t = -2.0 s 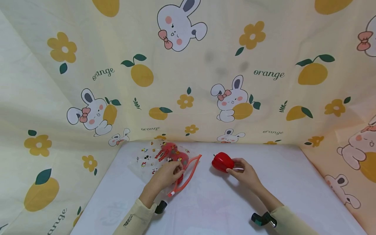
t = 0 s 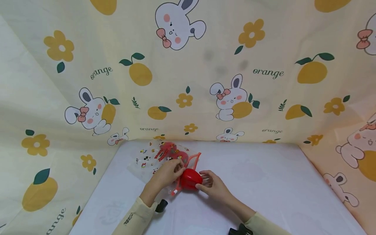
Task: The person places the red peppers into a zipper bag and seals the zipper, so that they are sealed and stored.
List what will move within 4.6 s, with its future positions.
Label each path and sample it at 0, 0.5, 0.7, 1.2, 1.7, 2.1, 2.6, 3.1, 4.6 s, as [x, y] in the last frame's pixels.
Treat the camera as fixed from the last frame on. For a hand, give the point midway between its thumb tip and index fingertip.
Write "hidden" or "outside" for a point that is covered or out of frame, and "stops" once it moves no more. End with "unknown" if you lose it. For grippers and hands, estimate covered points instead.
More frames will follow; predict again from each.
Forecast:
red bell pepper: [191, 180] [189, 179] [188, 178] [186, 177] [183, 176] [182, 174] [180, 173] [177, 171] [173, 172]
left hand: [188, 170] [188, 169] [188, 169] [188, 168] [188, 168] [188, 168] [188, 168] [189, 169] [177, 186]
right hand: [201, 180] [200, 180] [198, 179] [196, 178] [193, 176] [191, 175] [189, 174] [188, 173] [186, 192]

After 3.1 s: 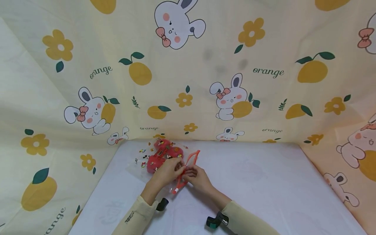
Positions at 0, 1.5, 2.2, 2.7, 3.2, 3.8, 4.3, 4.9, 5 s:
left hand: [188, 169] [176, 186] [177, 189] [178, 188] [179, 190] [180, 188] [183, 185] stops
right hand: [187, 173] [185, 192] [180, 192] [180, 190] [181, 187] [183, 184] [184, 181] [186, 180] [187, 179]

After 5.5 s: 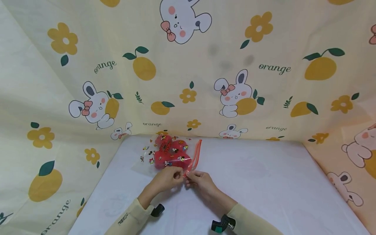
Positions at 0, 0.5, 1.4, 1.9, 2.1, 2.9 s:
red bell pepper: [182, 161] [182, 160] [183, 161] [185, 162] [185, 162] [188, 166]
clear cartoon-printed bag with red zipper: [169, 155] [169, 154] [172, 155] [175, 156] [176, 156] [181, 158]
left hand: [185, 180] [185, 179] [184, 183] [184, 185] [184, 184] [184, 189]
right hand: [189, 175] [190, 172] [199, 164] [205, 160] [206, 159] [219, 155]

